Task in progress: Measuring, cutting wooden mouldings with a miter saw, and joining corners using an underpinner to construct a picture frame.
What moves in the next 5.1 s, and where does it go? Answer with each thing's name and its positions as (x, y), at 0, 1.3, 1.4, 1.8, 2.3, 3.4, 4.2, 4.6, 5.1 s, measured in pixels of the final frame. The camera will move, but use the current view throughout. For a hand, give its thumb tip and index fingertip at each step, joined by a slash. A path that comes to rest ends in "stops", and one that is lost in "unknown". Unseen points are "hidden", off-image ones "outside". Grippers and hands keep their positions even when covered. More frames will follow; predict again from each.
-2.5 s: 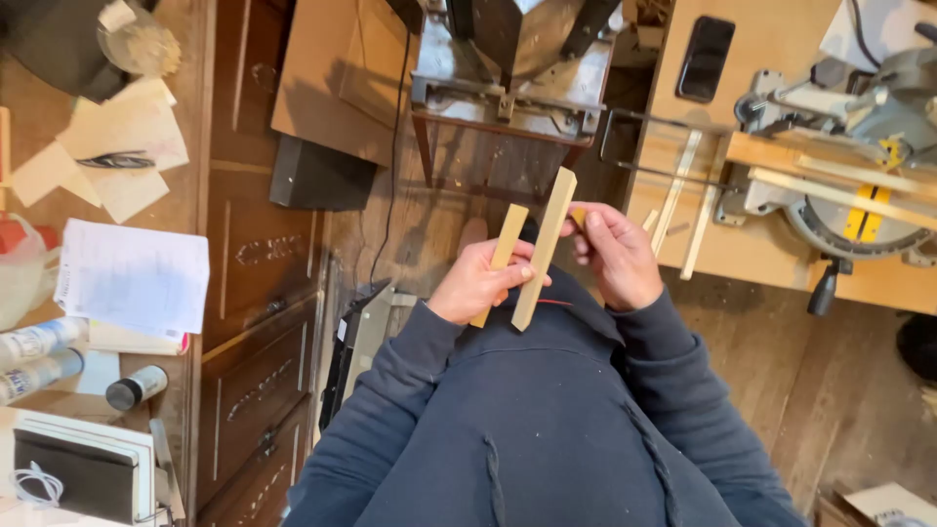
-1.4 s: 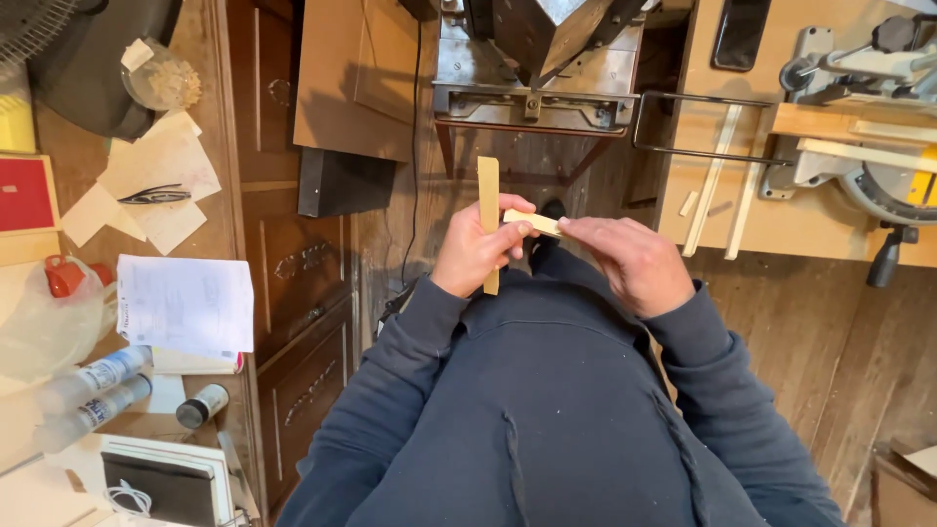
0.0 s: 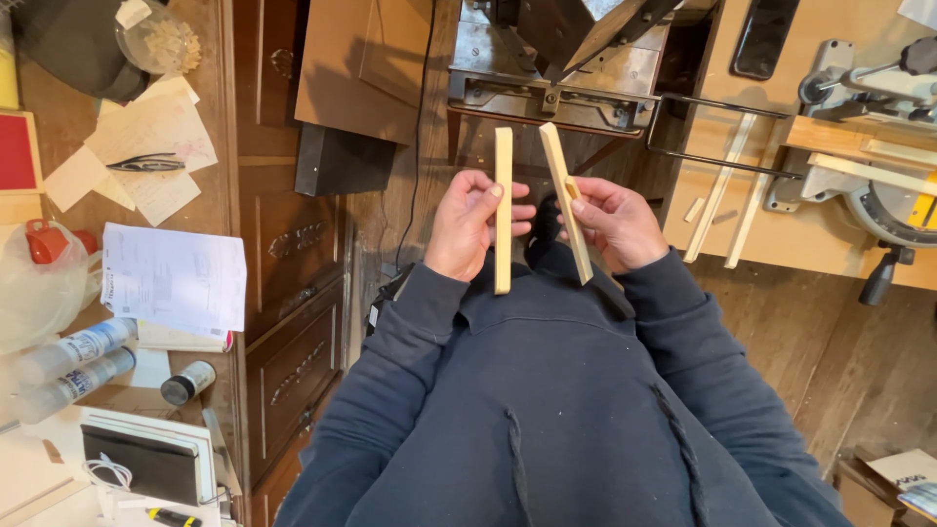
pale mitered wooden moulding strip: (504, 211) (511, 219) (500, 211) (490, 206) (538, 192) (553, 227) (550, 228) (551, 226) (545, 217)
pale mitered wooden moulding strip: (565, 203) (570, 201) (573, 201) (574, 200) (569, 193) (573, 223) (568, 224) (567, 222) (561, 209)
small wooden block: (572, 192) (590, 189) (592, 188) (593, 186) (593, 175) hidden hidden hidden hidden
left hand: (495, 185)/(495, 184) (487, 190)/(463, 151) (478, 187)/(465, 167) (491, 198)/(490, 181) (547, 224)/(550, 206) (525, 159)/(532, 139) (549, 175)/(546, 144) (547, 169)/(542, 141) (535, 156)/(528, 130)
right hand: (577, 200)/(564, 182) (578, 199)/(567, 195) (581, 198)/(570, 194) (582, 193)/(571, 191) (580, 179)/(573, 182) (559, 201)/(531, 210) (546, 202)/(523, 209) (536, 206)/(527, 208) (521, 213)/(520, 200)

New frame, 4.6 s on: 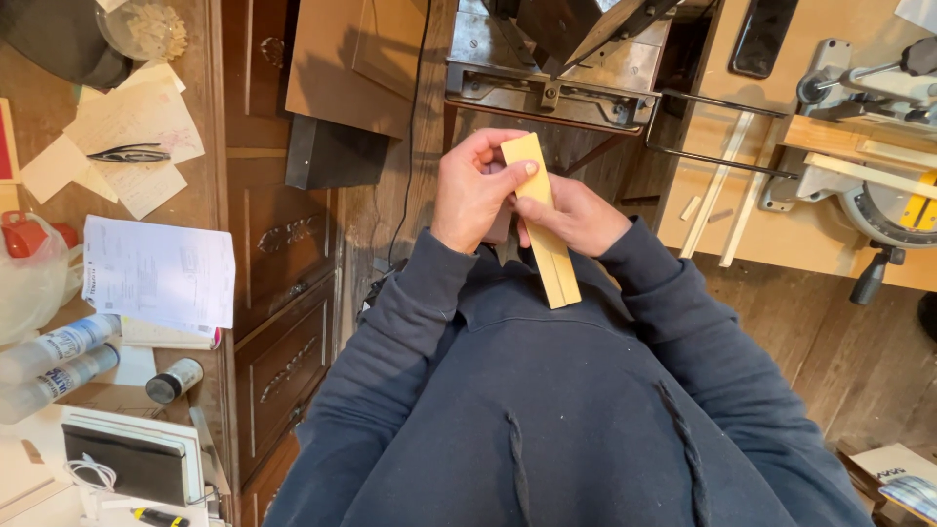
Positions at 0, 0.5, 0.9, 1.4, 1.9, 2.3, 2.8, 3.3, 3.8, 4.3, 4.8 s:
pale mitered wooden moulding strip: (534, 222) (529, 213) (507, 194) (525, 170) (520, 102) (598, 161) (485, 187) (549, 192) (563, 189) (619, 159) (598, 182)
pale mitered wooden moulding strip: (550, 218) (545, 206) (520, 184) (514, 185) (558, 191) (622, 174) (598, 163) (599, 162) (581, 188) (628, 168) (599, 191)
small wooden block: hidden hidden hidden hidden (593, 204) (598, 202) (604, 198) (574, 208) (575, 220) hidden hidden
left hand: (530, 165)/(525, 137) (518, 151)/(511, 126) (474, 138)/(465, 115) (457, 144)/(451, 127) (426, 146)/(422, 138) (507, 196)/(502, 189) (500, 137)/(487, 106) (561, 140)/(552, 129) (565, 152)/(568, 137) (546, 211)/(551, 193) (525, 199)/(529, 183)
right hand: (519, 202)/(511, 204) (505, 209)/(504, 196) (538, 203)/(531, 214) (560, 212)/(558, 214) (582, 211)/(580, 219) (586, 193)/(578, 186) (572, 207)/(578, 196) (547, 211)/(548, 193) (547, 225)/(538, 219) (588, 186)/(568, 179) (640, 182)/(632, 166)

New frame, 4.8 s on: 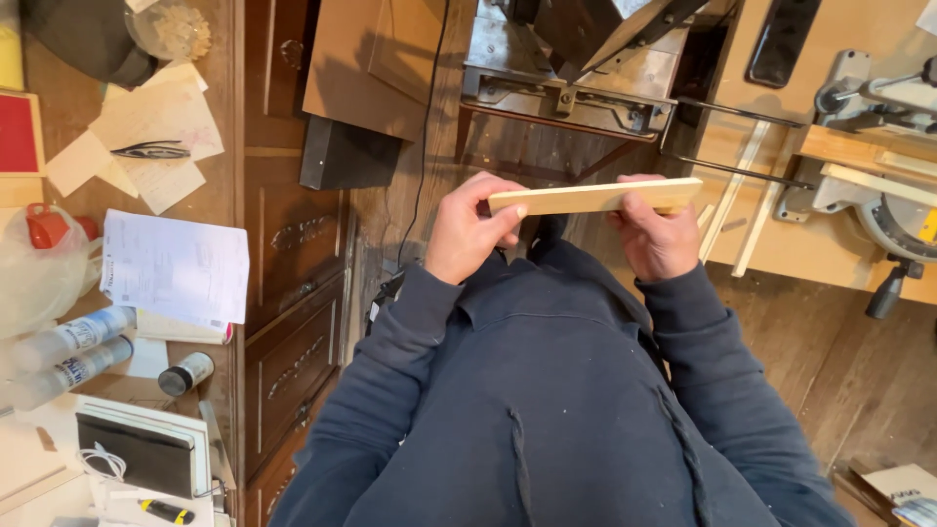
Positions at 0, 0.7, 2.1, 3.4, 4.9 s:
pale mitered wooden moulding strip: (593, 195) (561, 191) (560, 205) (462, 71) (461, 68)
pale mitered wooden moulding strip: (594, 203) (563, 197) (561, 210) (462, 77) (461, 71)
left hand: (521, 209)/(526, 193) (492, 170)/(485, 150) (466, 181)/(460, 145) (414, 82)/(428, 72) (422, 73)/(435, 63)
right hand: (634, 196)/(628, 180) (611, 215)/(595, 194) (618, 219)/(601, 202) (521, 150)/(532, 112) (457, 95)/(461, 55)

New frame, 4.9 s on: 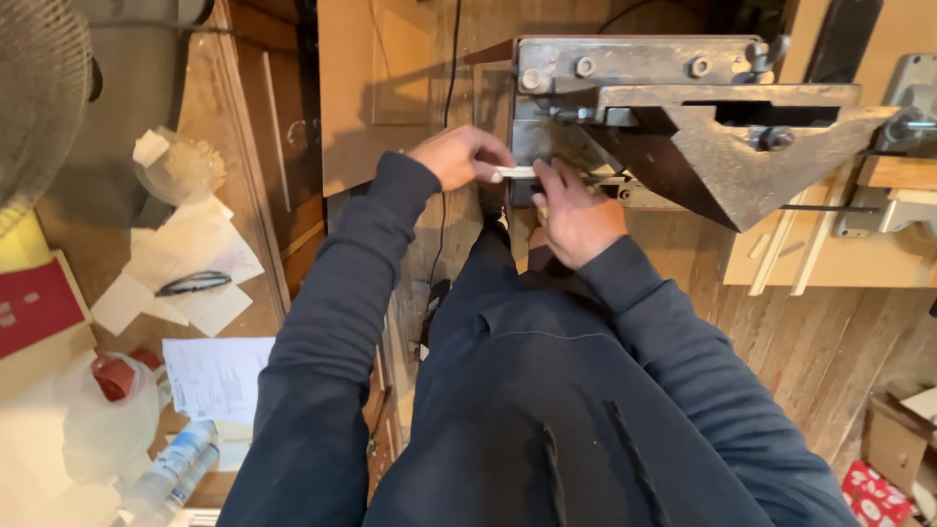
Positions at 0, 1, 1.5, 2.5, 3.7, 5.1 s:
pale mitered wooden moulding strip: (539, 173) (489, 160) (491, 164) (489, 161) (519, 153) (518, 140)
pale mitered wooden moulding strip: (539, 176) (489, 163) (492, 166) (490, 163) (518, 157) (519, 131)
small wooden block: (543, 215) hidden hidden (526, 195) hidden hidden
left hand: (499, 174)/(510, 163) (441, 159)/(434, 144) (444, 160)/(439, 147) (437, 160)/(433, 148) (556, 193)/(557, 181) (531, 162)/(526, 135)
right hand: (539, 202)/(541, 166) (514, 189)/(513, 164) (516, 193)/(513, 168) (519, 192)/(515, 163) (552, 191)/(560, 128) (574, 190)/(572, 143)

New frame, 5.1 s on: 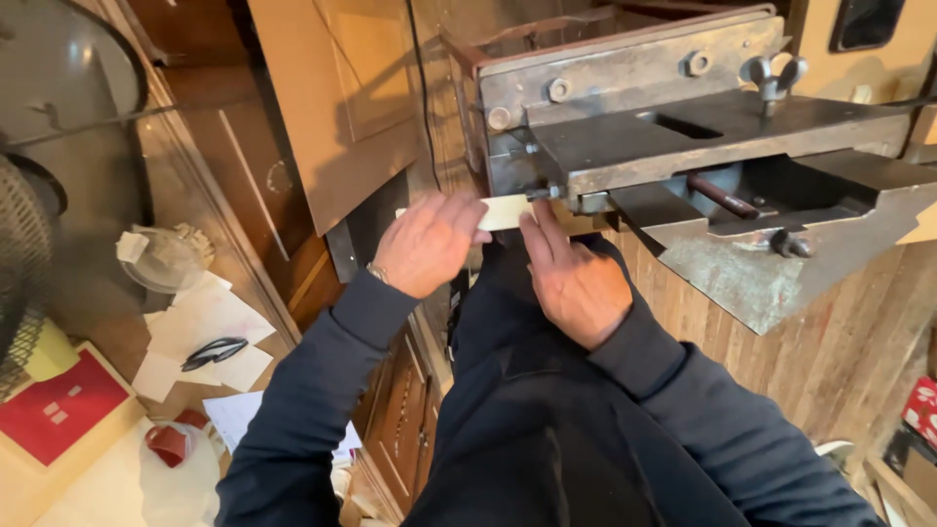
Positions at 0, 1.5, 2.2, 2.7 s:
pale mitered wooden moulding strip: (468, 218) (499, 302) (495, 352) (498, 355)
pale mitered wooden moulding strip: (468, 208) (495, 289) (501, 353) (503, 355)
small wooden block: hidden (503, 323) (510, 370) (523, 377)
left hand: (486, 242)/(477, 212) (469, 332)/(449, 306) (497, 383)/(479, 363) (501, 384)/(491, 367)
right hand: (537, 266)/(530, 216) (515, 306)/(502, 267) (506, 349)/(499, 338) (506, 351)/(502, 344)

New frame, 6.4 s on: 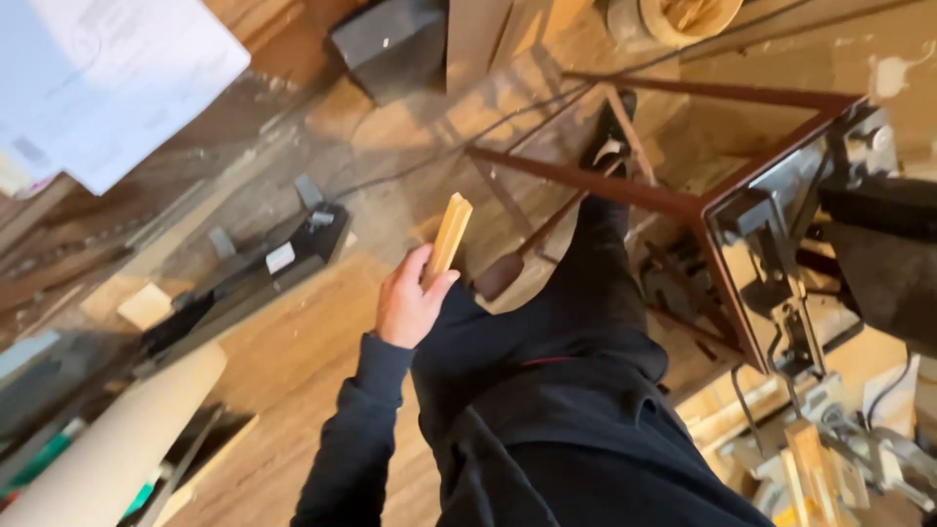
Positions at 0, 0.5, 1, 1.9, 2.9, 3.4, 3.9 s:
pale mitered wooden moulding strip: (444, 243) (436, 306) (416, 327) (415, 328) (425, 322) (428, 317) (446, 327)
pale mitered wooden moulding strip: (452, 246) (444, 309) (422, 330) (419, 329) (431, 319) (430, 313) (445, 323)
small wooden block: hidden hidden hidden (525, 270) hidden hidden (530, 302)
left hand: (453, 278)/(428, 252) (441, 338)/(422, 306) (426, 364)/(412, 339) (426, 340)/(415, 324) (422, 327)/(438, 320) (434, 328)/(441, 315) (441, 331)/(437, 319)

